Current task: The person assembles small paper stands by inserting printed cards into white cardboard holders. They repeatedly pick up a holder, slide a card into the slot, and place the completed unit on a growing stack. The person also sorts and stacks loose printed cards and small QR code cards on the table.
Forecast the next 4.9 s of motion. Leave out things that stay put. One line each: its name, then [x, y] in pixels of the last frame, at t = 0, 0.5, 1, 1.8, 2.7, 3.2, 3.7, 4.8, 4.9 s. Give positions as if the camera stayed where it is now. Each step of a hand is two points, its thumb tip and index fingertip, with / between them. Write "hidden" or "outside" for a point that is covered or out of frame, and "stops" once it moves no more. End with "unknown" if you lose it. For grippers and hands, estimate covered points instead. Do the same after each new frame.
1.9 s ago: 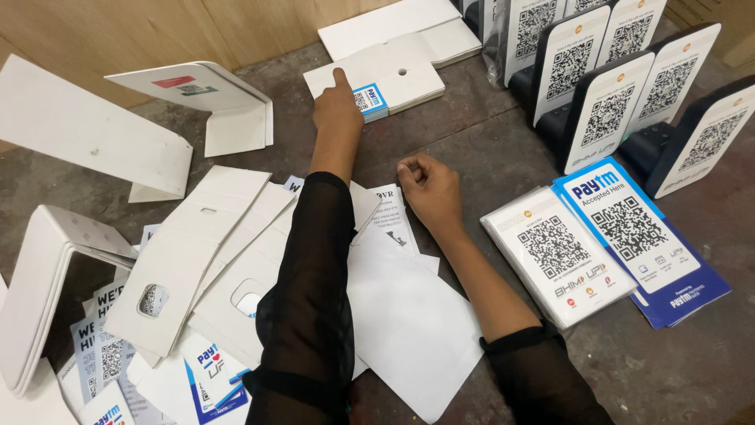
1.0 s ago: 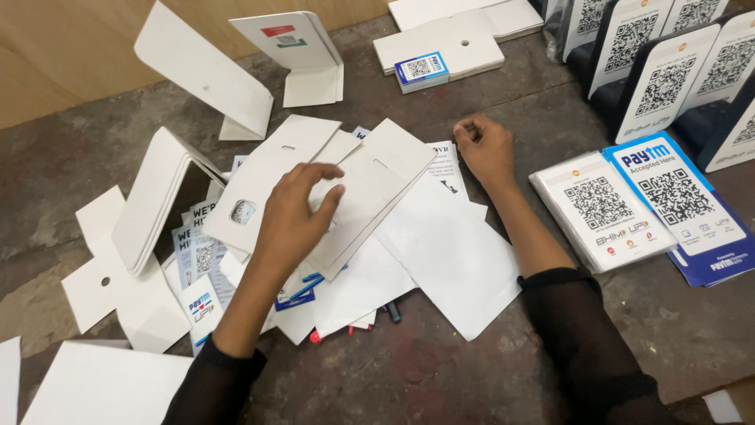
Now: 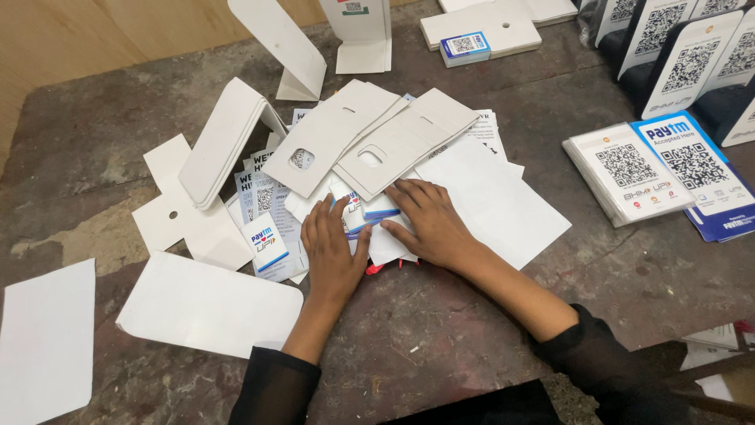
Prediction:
bunch of small blue Paytm QR cards: [363, 213] [369, 218] [382, 220] [383, 208] [384, 218] [382, 222] [393, 226] [390, 221] [389, 220]
single small Paytm QR card: [267, 242] [267, 242] [267, 242] [267, 242] [267, 242] [267, 242] [267, 242] [253, 207] [278, 210]
left hand: [368, 229]/[343, 199] [359, 235]/[334, 198] [367, 225]/[361, 196] [352, 223]/[339, 198] [390, 243]/[373, 233] [364, 231]/[355, 195] [368, 243]/[374, 203] [246, 213]/[240, 203] [267, 213]/[269, 204]
right hand: [385, 226]/[389, 185] [372, 257]/[386, 214] [372, 261]/[380, 188] [409, 208]/[407, 174] [394, 226]/[400, 216] [392, 233]/[392, 211] [392, 234]/[390, 213] [389, 229]/[396, 211] [387, 227]/[396, 210]

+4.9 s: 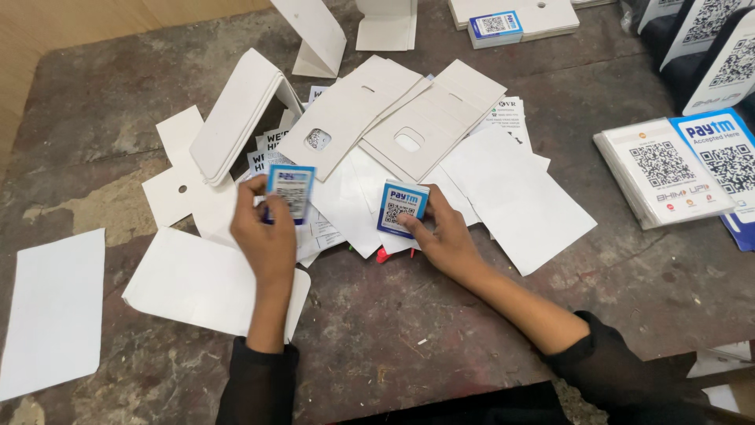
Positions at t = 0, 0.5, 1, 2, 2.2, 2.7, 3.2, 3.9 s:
bunch of small blue Paytm QR cards: [402, 210] [401, 211] [399, 207] [423, 187] [447, 161] [495, 38] [509, 11] [509, 14]
single small Paytm QR card: [288, 194] [394, 216] hidden hidden hidden hidden hidden hidden
left hand: [276, 196]/[279, 187] [379, 220]/[372, 194] [388, 235]/[389, 188] [422, 229]/[385, 172] [443, 198]/[418, 146] [472, 78]/[471, 39] [485, 48]/[479, 17] [486, 48]/[486, 12]
right hand: [400, 218]/[411, 200] [403, 229]/[412, 201] [411, 227]/[407, 200] [411, 205]/[415, 185] [430, 183]/[435, 163] [519, 79]/[511, 89] [512, 94]/[509, 104] [512, 98]/[511, 108]

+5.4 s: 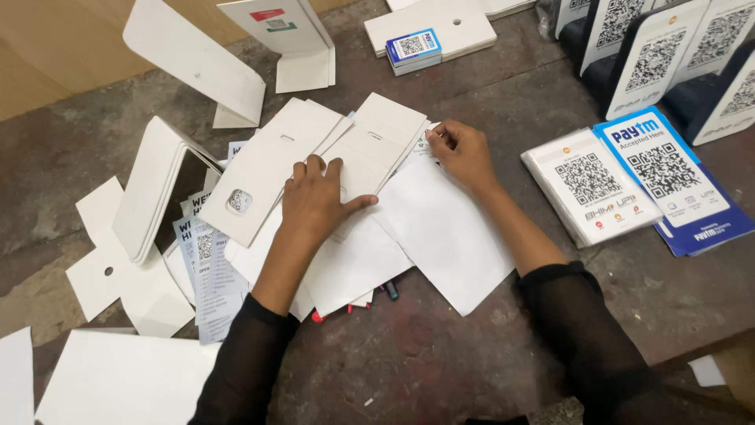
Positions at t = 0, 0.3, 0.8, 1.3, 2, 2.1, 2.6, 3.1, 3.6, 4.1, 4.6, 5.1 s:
stack of flat cardboard holders with oval cutout: [372, 153] [362, 163] [373, 196] [393, 220] [400, 220] [401, 219] [439, 191] [424, 193] [382, 233] [385, 234] [384, 235] [390, 229]
stack of flat cardboard holders with oval cutout: [271, 168] [271, 168] [271, 168] [271, 168] [272, 164] [270, 165] [256, 179] [303, 218] [349, 227] [348, 225] [348, 225] [365, 216]
left hand: [374, 202]/[334, 167] [368, 227]/[333, 197] [369, 259]/[343, 237] [371, 294]/[347, 266] [263, 226]/[239, 212] [259, 225]/[236, 212] [271, 242]/[240, 222] [322, 286]/[296, 267] [358, 306]/[341, 277] [364, 313]/[342, 291] [360, 322]/[322, 321] [313, 299]/[302, 265]
right hand: [428, 135]/[431, 139] [413, 181]/[419, 180] [391, 259]/[379, 227] [380, 291]/[356, 262] [382, 282]/[367, 254] [384, 280]/[367, 252] [398, 250]/[396, 222] [394, 256]/[387, 229] [379, 299]/[353, 278] [378, 308]/[345, 280] [389, 294]/[347, 272] [388, 286]/[358, 270]

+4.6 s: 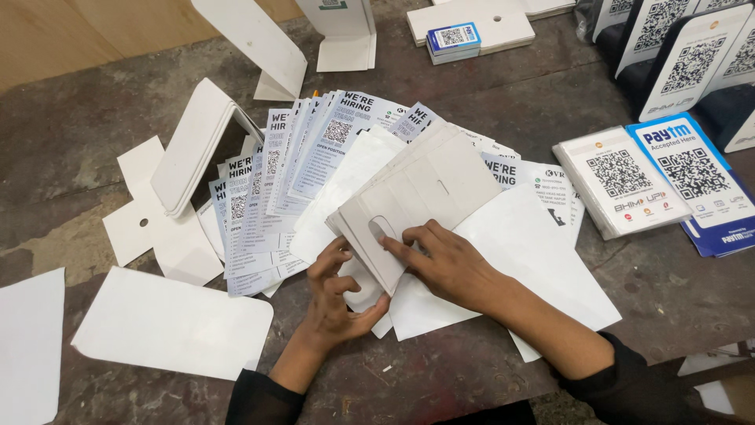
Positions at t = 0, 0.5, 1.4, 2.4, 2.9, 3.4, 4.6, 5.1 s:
stack of flat cardboard holders with oval cutout: [419, 205] [426, 200] [433, 224] [408, 238] [416, 221] [413, 225] [497, 104] [500, 80]
stack of flat cardboard holders with oval cutout: [383, 195] [400, 189] [429, 222] [408, 236] [416, 221] [413, 225] [497, 106] [500, 81]
left hand: [385, 290]/[353, 280] [347, 258]/[334, 230] [369, 301]/[382, 288] [331, 295]/[353, 277] [327, 261]/[365, 244] [362, 264]/[361, 243] [454, 104]/[450, 100] [460, 85]/[433, 51]
right hand: [415, 266]/[381, 237] [415, 258]/[391, 236] [478, 195]/[532, 124] [501, 174]/[483, 182] [500, 171]/[483, 183] [481, 184]/[471, 181] [557, 94]/[591, 52] [558, 69]/[574, 45]

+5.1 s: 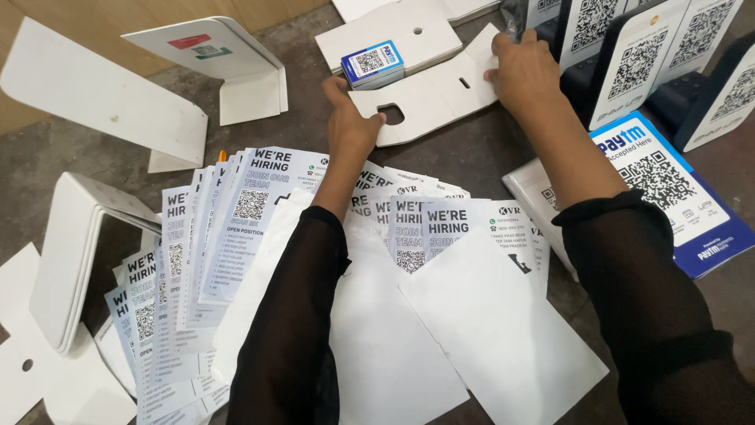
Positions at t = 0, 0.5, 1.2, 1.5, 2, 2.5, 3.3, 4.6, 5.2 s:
white cardboard strips with small round hole: [35, 365] [35, 365] [35, 365] [35, 365] [35, 365] [19, 365] outside [377, 203] [375, 18]
left hand: [381, 116]/[341, 83] [405, 133]/[382, 121] [403, 154]/[388, 113] [345, 317]/[342, 276] [228, 421]/[228, 405] [126, 360]/[82, 353] outside [296, 191]/[356, 194] [367, 177]/[372, 191]
right hand: [486, 79]/[498, 50] [500, 82]/[499, 65] [491, 116]/[478, 96] [421, 277]/[407, 236] [383, 351]/[370, 293] [369, 340]/[359, 285] [369, 334]/[358, 285] [401, 247]/[441, 162] [400, 31]/outside

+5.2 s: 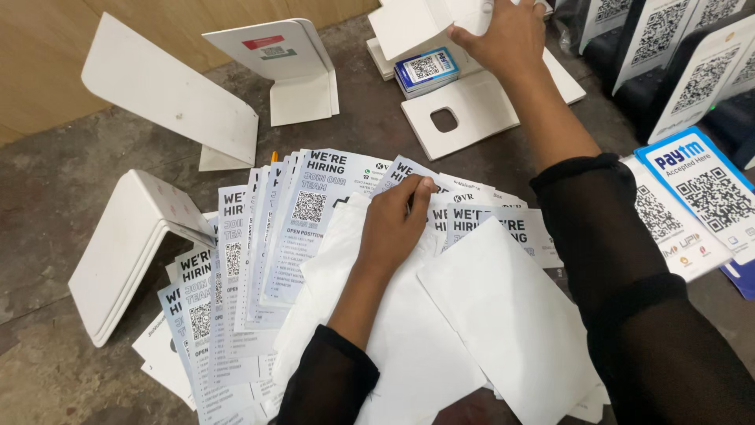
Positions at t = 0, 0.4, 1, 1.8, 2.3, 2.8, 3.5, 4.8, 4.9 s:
white cardboard strips with small round hole: [434, 21] [433, 34] [423, 39] [419, 43] [421, 45] stops
nested white stands with red-green sticker: [284, 64] [284, 64] [284, 64] [284, 64] [284, 64] [284, 64] [284, 64] [327, 129] [348, 144]
left hand: [427, 181]/[427, 194] [432, 184]/[434, 198] [432, 186]/[430, 203] [430, 186]/[427, 199] [429, 186]/[427, 201] [428, 190]/[424, 207] [426, 189]/[423, 206] [311, 230]/[286, 194] [320, 240]/[296, 204]
right hand: [452, 34]/outside [445, 45]/[480, 24] [444, 38]/[472, 21] [451, 40]/[463, 21] unknown

